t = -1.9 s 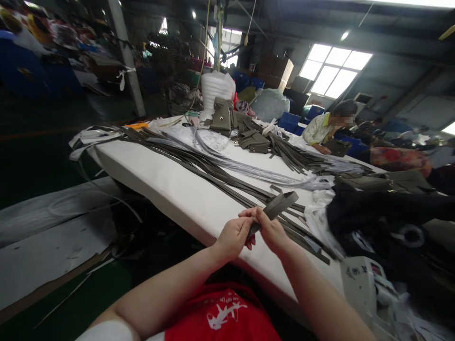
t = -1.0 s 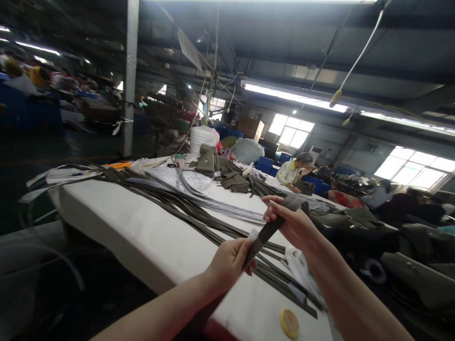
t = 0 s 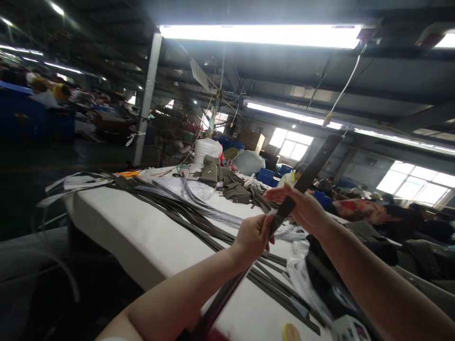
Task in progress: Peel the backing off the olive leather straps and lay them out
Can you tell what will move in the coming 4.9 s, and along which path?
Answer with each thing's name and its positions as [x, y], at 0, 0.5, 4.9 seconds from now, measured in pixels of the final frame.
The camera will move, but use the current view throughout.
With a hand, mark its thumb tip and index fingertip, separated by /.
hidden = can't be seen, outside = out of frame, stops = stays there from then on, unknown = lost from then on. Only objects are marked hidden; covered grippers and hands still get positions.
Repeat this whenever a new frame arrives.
translucent white backing strips: [226, 294] [232, 282] hidden
left hand: [273, 214]/[274, 237] [275, 203]/[276, 224] unknown
right hand: [284, 184]/[266, 197] [291, 171]/[282, 171] [302, 326]/[298, 323]

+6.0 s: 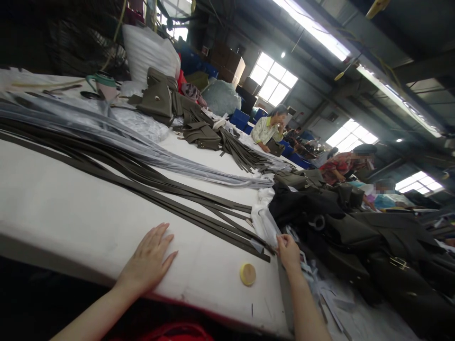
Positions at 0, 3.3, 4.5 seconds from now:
left hand: [173, 251]/[172, 237] [37, 261]/[60, 289] [150, 301]/[151, 327]
right hand: [279, 236]/[279, 236] outside [164, 303]/[161, 304]

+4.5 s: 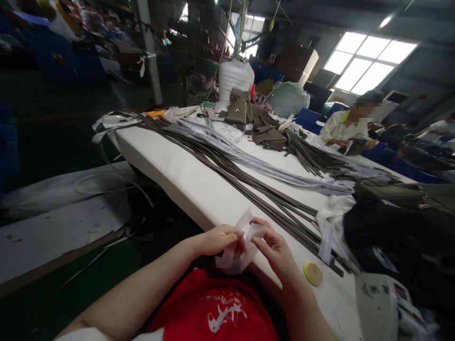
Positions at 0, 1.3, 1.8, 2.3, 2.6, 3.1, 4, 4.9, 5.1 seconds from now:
translucent white backing strips: [237, 254] [250, 250] [253, 251] [254, 237] [253, 230] [238, 249] [246, 235] [257, 238] [256, 245]
left hand: [245, 234]/[242, 253] [244, 237]/[248, 237] [259, 245]/[265, 247] [262, 232]/[262, 235] [264, 226]/[263, 229] [256, 237]/[248, 252] [259, 235]/[258, 236] [260, 249]/[249, 253] [253, 255]/[247, 260]
right hand: [253, 239]/[250, 240] [265, 237]/[262, 237] [275, 251]/[272, 252] [307, 273]/[313, 266] [306, 266]/[308, 261] [272, 234]/[261, 216] [269, 227]/[270, 234] [270, 228]/[265, 219] [261, 229]/[259, 235]

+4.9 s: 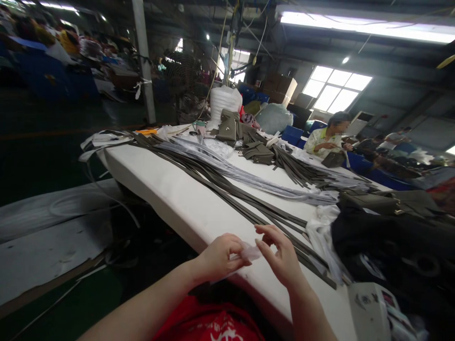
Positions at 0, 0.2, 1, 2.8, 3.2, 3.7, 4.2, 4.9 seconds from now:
translucent white backing strips: [248, 253] [247, 261] [243, 265] [238, 266] [231, 263] [236, 273] [240, 278] [244, 268]
pair of olive leather straps: hidden hidden hidden [297, 216] [281, 218] [284, 224] [278, 227] [269, 233]
left hand: [251, 265]/[241, 270] [245, 272]/[239, 278] [242, 282]/[237, 285] [238, 282]/[238, 286] [230, 280]/[228, 286] [235, 288]/[233, 294] [238, 293]/[236, 297] [242, 280]/[244, 284]
right hand: [260, 242]/[255, 233] [252, 243]/[250, 250] [245, 250]/[250, 258] [334, 196]/[329, 204] [286, 218]/[285, 216] [281, 227]/[279, 226] [263, 239]/[262, 239] [251, 244]/[244, 245]

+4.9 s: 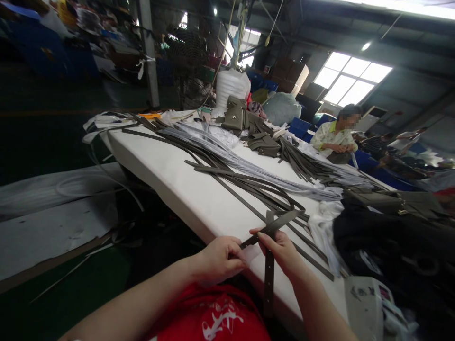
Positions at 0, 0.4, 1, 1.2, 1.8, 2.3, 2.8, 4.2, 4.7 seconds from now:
translucent white backing strips: [248, 256] [247, 260] [215, 244] [221, 264] [219, 273] [215, 278] [214, 280] [240, 261] [237, 253]
pair of olive leather straps: [276, 224] [274, 225] [285, 223] [323, 236] [303, 233] [293, 233] [292, 236] [276, 235] [287, 229]
left hand: [246, 267]/[248, 271] [244, 276]/[242, 277] [232, 227]/[229, 231] [240, 252]/[234, 258] [247, 265]/[239, 270] [242, 267]/[243, 273] [250, 272]/[246, 278] [246, 243]/[242, 257] [241, 240]/[237, 253]
right hand: [258, 234]/[249, 235] [254, 237]/[246, 236] [299, 227]/[287, 230] [367, 233]/[331, 222] [334, 231]/[305, 223] [320, 226]/[294, 222] [319, 230]/[293, 225] [271, 226]/[263, 238] [292, 213]/[282, 224]

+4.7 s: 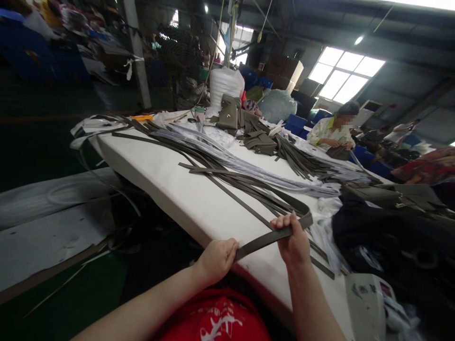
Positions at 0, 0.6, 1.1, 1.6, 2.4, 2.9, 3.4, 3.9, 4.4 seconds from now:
translucent white backing strips: [233, 258] [239, 249] [235, 256] [233, 256] [208, 282] [241, 264] [250, 267] [252, 274] [259, 266]
pair of olive leather straps: [284, 231] [272, 227] [265, 237] [254, 240] [274, 210] [299, 197] [312, 201] [321, 212] [332, 199]
left hand: [237, 244]/[234, 257] [239, 240]/[238, 253] [238, 242]/[234, 256] [238, 241]/[235, 255] [259, 213]/[260, 227] [296, 184]/[292, 202] [295, 196]/[290, 215] [299, 205]/[296, 222] [311, 194]/[306, 211]
right hand: [288, 214]/[279, 226] [273, 214]/[260, 215] [285, 207]/[274, 210] [267, 215]/[257, 214] [266, 202]/[250, 198] [315, 168]/[278, 169] [366, 144]/[325, 159] [390, 138]/[359, 142] [388, 139]/[346, 162]

